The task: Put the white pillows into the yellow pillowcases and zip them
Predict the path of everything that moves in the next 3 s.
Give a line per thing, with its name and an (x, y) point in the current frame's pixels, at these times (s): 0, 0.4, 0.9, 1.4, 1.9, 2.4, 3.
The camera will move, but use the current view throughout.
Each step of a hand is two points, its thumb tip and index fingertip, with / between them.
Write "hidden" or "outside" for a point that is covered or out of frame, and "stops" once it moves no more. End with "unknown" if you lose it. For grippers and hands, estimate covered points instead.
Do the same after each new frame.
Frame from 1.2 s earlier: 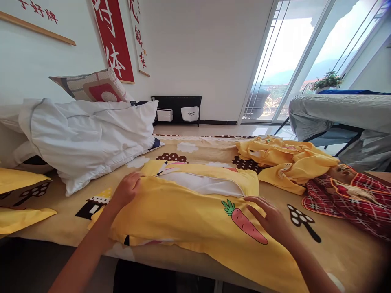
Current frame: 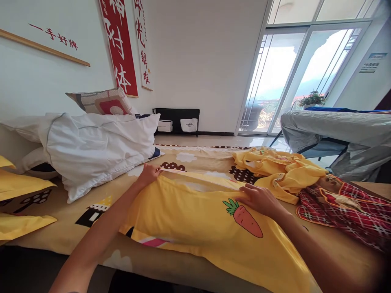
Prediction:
left hand: (163, 169)/(160, 174) (157, 165)/(152, 169) (161, 194)/(152, 202) (165, 195)/(154, 202) (164, 185)/(170, 178) (189, 204)/(191, 194) (141, 184)/(145, 174)
right hand: (236, 194)/(242, 194) (244, 186)/(254, 190) (230, 213)/(237, 224) (232, 210)/(233, 216) (233, 195)/(228, 189) (209, 205)/(205, 195) (258, 224)/(253, 217)

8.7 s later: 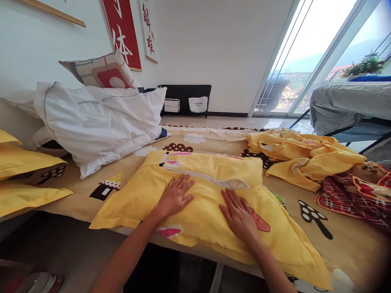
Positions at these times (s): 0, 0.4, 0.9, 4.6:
yellow pillowcase with carrot print: (205, 203) (205, 203) (205, 203) (207, 173)
left hand: (192, 196)/(194, 180) (195, 178)/(192, 179) (176, 165)/(173, 158) unknown
right hand: (223, 206)/(223, 190) (242, 180)/(241, 176) (235, 177)/(235, 172) (259, 159)/(255, 156)

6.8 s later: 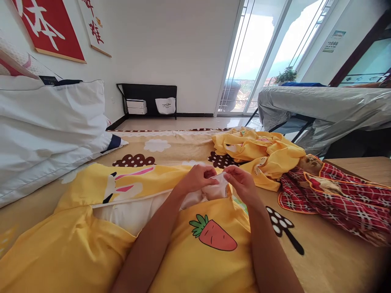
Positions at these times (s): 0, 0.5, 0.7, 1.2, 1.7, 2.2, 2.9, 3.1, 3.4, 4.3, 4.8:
left hand: (222, 183)/(213, 181) (220, 185)/(215, 182) (223, 179)/(212, 185) (226, 182)/(220, 191) (226, 180)/(214, 184) (231, 183)/(213, 184) (225, 183)/(212, 188) (222, 194)/(210, 200) (220, 207)/(214, 209) (216, 199)/(214, 202) (216, 206)/(217, 207)
right hand: (224, 175)/(223, 175) (221, 173)/(220, 173) (221, 174)/(220, 175) (226, 174)/(223, 174) (226, 173)/(225, 174) (225, 174)/(224, 174) (217, 185)/(213, 175) (212, 187)/(209, 183) (218, 176)/(217, 175) (232, 177)/(228, 174) (220, 176)/(213, 172)

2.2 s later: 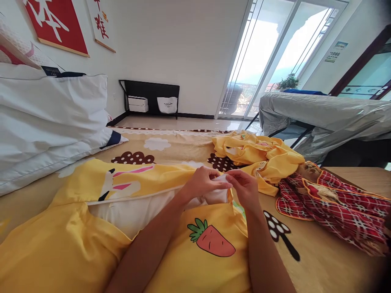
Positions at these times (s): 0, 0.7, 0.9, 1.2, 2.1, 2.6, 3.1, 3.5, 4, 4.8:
left hand: (232, 186)/(213, 186) (226, 185)/(213, 189) (222, 196)/(210, 201) (219, 209)/(213, 210) (216, 200)/(213, 203) (215, 207)/(216, 209) (216, 214)/(218, 216) (221, 201)/(223, 202) unknown
right hand: (226, 176)/(225, 176) (217, 186)/(213, 176) (212, 188)/(209, 184) (218, 177)/(217, 177) (232, 180)/(228, 176) (221, 177)/(214, 174) (230, 177)/(222, 170) (227, 176)/(222, 176) (225, 180)/(217, 180) (219, 179)/(220, 183)

